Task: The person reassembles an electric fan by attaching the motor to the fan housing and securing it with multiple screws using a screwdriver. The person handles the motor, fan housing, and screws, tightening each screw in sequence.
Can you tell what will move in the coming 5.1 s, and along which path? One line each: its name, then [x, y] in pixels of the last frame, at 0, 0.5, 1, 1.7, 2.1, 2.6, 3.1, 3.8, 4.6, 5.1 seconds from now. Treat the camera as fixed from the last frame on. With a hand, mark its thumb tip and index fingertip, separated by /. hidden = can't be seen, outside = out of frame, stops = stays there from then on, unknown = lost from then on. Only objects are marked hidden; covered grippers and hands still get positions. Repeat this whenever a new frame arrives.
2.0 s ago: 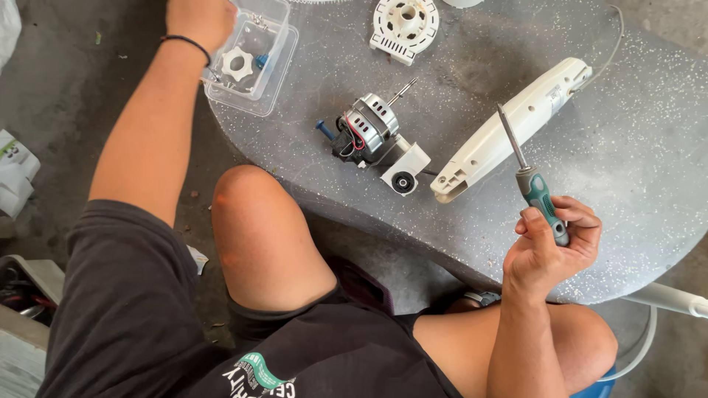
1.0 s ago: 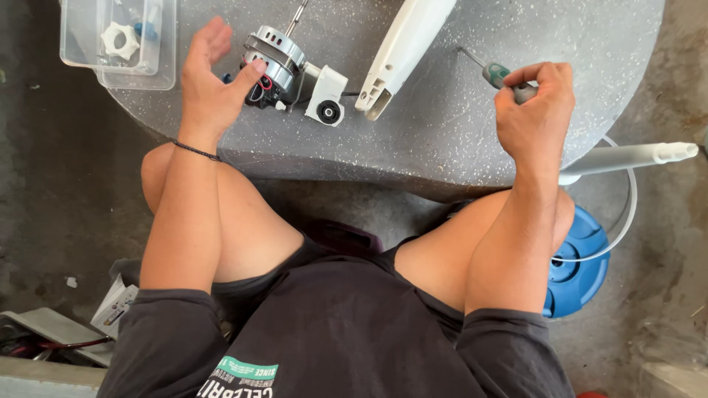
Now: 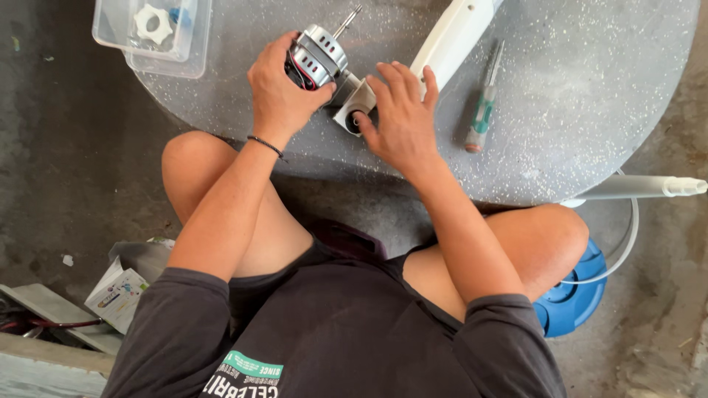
metal fan motor: [314, 60] [330, 53] [326, 48] [312, 36] [300, 33] [291, 27] [277, 21] [283, 25] [303, 25] [293, 42]
white plastic neck bracket: [355, 107] [375, 77] [382, 84] [389, 90] [386, 99] [390, 92] [389, 84] [380, 86] stops
black round knob: [355, 121] hidden hidden hidden hidden hidden hidden [357, 105] stops
long white fan housing: [451, 36] [479, 31] [511, 40] [501, 35] [499, 36] [495, 41] [491, 40] [471, 42] [464, 43] [463, 42]
left hand: [330, 86]/[296, 34] [338, 82]/[304, 47] [337, 82]/[288, 44] [331, 72]/[274, 25] [320, 69]/[263, 12] [311, 60]/[256, 8] [297, 42]/[244, 4] [305, 42]/[252, 11] [323, 42]/[278, 3] [323, 88]/[299, 60]
right hand: [362, 116]/[374, 79] [359, 91]/[377, 46] [375, 102]/[379, 73] [392, 103]/[390, 82] [387, 110]/[394, 87] [386, 107]/[414, 70] [382, 101]/[406, 67] [375, 98]/[390, 67] [377, 91]/[392, 65] [379, 88]/[391, 61]

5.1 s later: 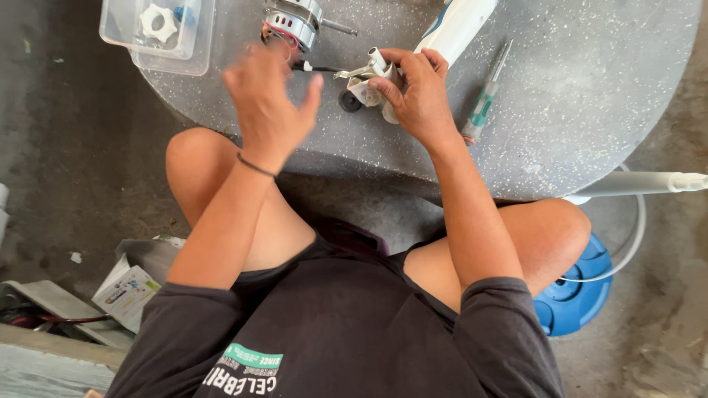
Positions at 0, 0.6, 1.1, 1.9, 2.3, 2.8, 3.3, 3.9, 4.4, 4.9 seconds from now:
black round knob: [350, 101] [350, 109] [353, 102] [362, 97] [364, 92] [359, 94] [345, 103] [351, 100] [347, 88] [351, 96]
left hand: [315, 83]/[291, 55] [360, 117]/[346, 103] [344, 106]/[345, 99] [353, 100]/[349, 97] [357, 92]/[352, 90] [354, 88]/[341, 84] [359, 114]/[347, 92] [347, 118]/[350, 84] [350, 105]/[344, 75] [356, 103]/[348, 81]
right hand: [371, 81]/[383, 53] [381, 84]/[375, 50] [377, 84]/[373, 49] [377, 84]/[375, 47] [386, 88]/[377, 36] [383, 84]/[381, 34] stops

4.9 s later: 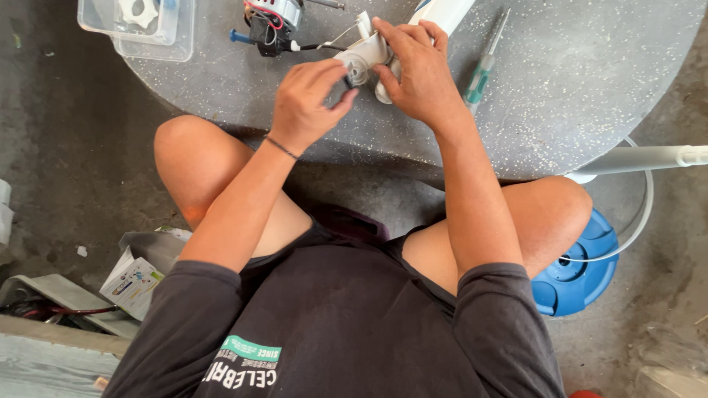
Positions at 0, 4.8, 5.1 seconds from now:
white plastic neck bracket: [363, 55] [331, 43] [334, 55]
left hand: [352, 89]/[343, 65] [316, 47]/[317, 24] [331, 73]/[307, 19]

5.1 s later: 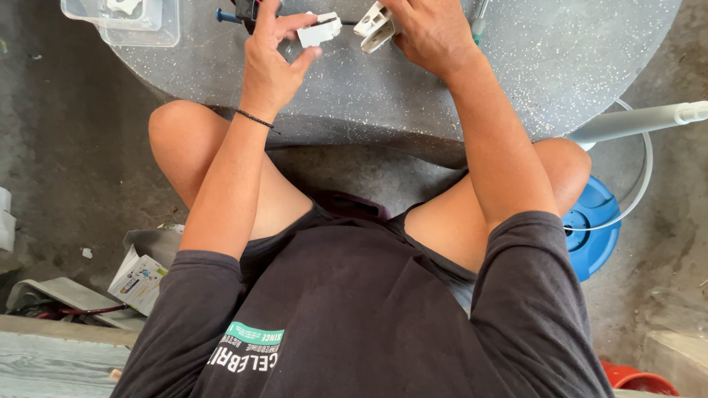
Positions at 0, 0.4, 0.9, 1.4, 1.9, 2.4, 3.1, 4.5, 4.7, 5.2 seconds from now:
green-handled screwdriver: [480, 18] [480, 18] [480, 18] [480, 18] [480, 18] [480, 18] [503, 33] outside outside outside
white plastic neck bracket: [320, 30] [320, 39] [325, 31] [329, 27] hidden hidden [353, 29] [343, 24] [333, 20] hidden
black round knob: hidden [324, 39] [328, 48] [332, 45] [350, 50] [364, 54] [361, 48] hidden hidden hidden
long white fan housing: hidden [379, 33] [374, 27] outside outside outside outside outside outside outside
left hand: [318, 49]/outside [316, 71]/outside [309, 56]/[313, 18] [317, 20]/outside [380, 68]/outside [377, 73]/[375, 23] [382, 58]/[369, 25] [388, 74]/[382, 48] [391, 63]/outside [391, 54]/outside

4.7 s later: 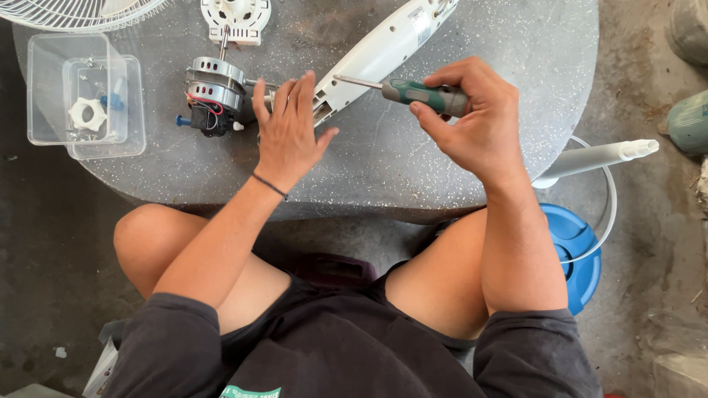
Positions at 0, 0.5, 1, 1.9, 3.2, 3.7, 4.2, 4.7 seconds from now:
green-handled screwdriver: [400, 91] [398, 105] [379, 120] [367, 122] [355, 116] stops
metal fan motor: [215, 94] [215, 94] [215, 94] [215, 94] [215, 94] [215, 94] [211, 75] [214, 74]
white plastic neck bracket: [273, 105] hidden hidden [265, 114] [266, 124] stops
long white fan housing: [383, 50] [391, 52] [381, 66] [383, 57] [352, 65] stops
left hand: [337, 132]/[310, 77] [336, 124]/[320, 79] [335, 138]/[314, 87] [327, 130]/[324, 77] [243, 89]/[242, 34] [244, 106]/[255, 64] [237, 88]/[175, 51] [243, 85]/[187, 60]
right hand: [416, 103]/[431, 82] [394, 122]/[412, 103] [363, 141]/[392, 121] [363, 146]/[390, 131] [370, 134]/[384, 115] stops

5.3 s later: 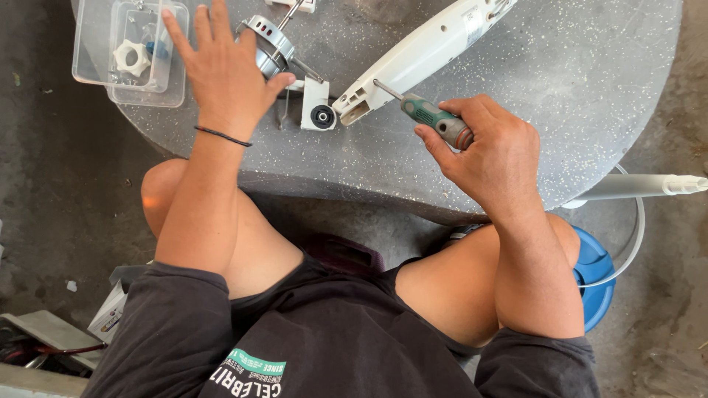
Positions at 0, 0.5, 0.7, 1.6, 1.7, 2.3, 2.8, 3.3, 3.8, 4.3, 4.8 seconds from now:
green-handled screwdriver: [417, 107] [418, 109] [417, 107] [419, 105] [422, 105] [445, 104] [434, 106] [426, 108] [422, 110] [411, 113] [404, 111]
white plastic neck bracket: [316, 104] [316, 104] [316, 104] [306, 89] [306, 88] [318, 91] [318, 88] [319, 84] [313, 88] [305, 88] [294, 87]
long white fan housing: [423, 53] [423, 53] [423, 53] [437, 45] [440, 45] [458, 50] [470, 50] [456, 52] [449, 55] [440, 56] [428, 50]
left hand: [289, 77]/[244, 40] [250, 56]/[247, 46] [334, 84]/[327, 37] [384, 112]/[365, 59] [384, 112]/[365, 62] [379, 110]/[363, 71] [373, 109]/[366, 65] [374, 110]/[367, 59] [375, 110]/[374, 59] [373, 109]/[372, 62] [365, 110]/[364, 58]
right hand: [421, 132]/[443, 111] [423, 131]/[444, 112] [423, 128]/[445, 108] [420, 127]/[445, 103] [421, 127]/[445, 102] [437, 116]/[464, 106] [420, 121]/[452, 110] [408, 117]/[455, 145] [416, 126]/[447, 127] [410, 133]/[428, 119] [396, 128]/[437, 114]

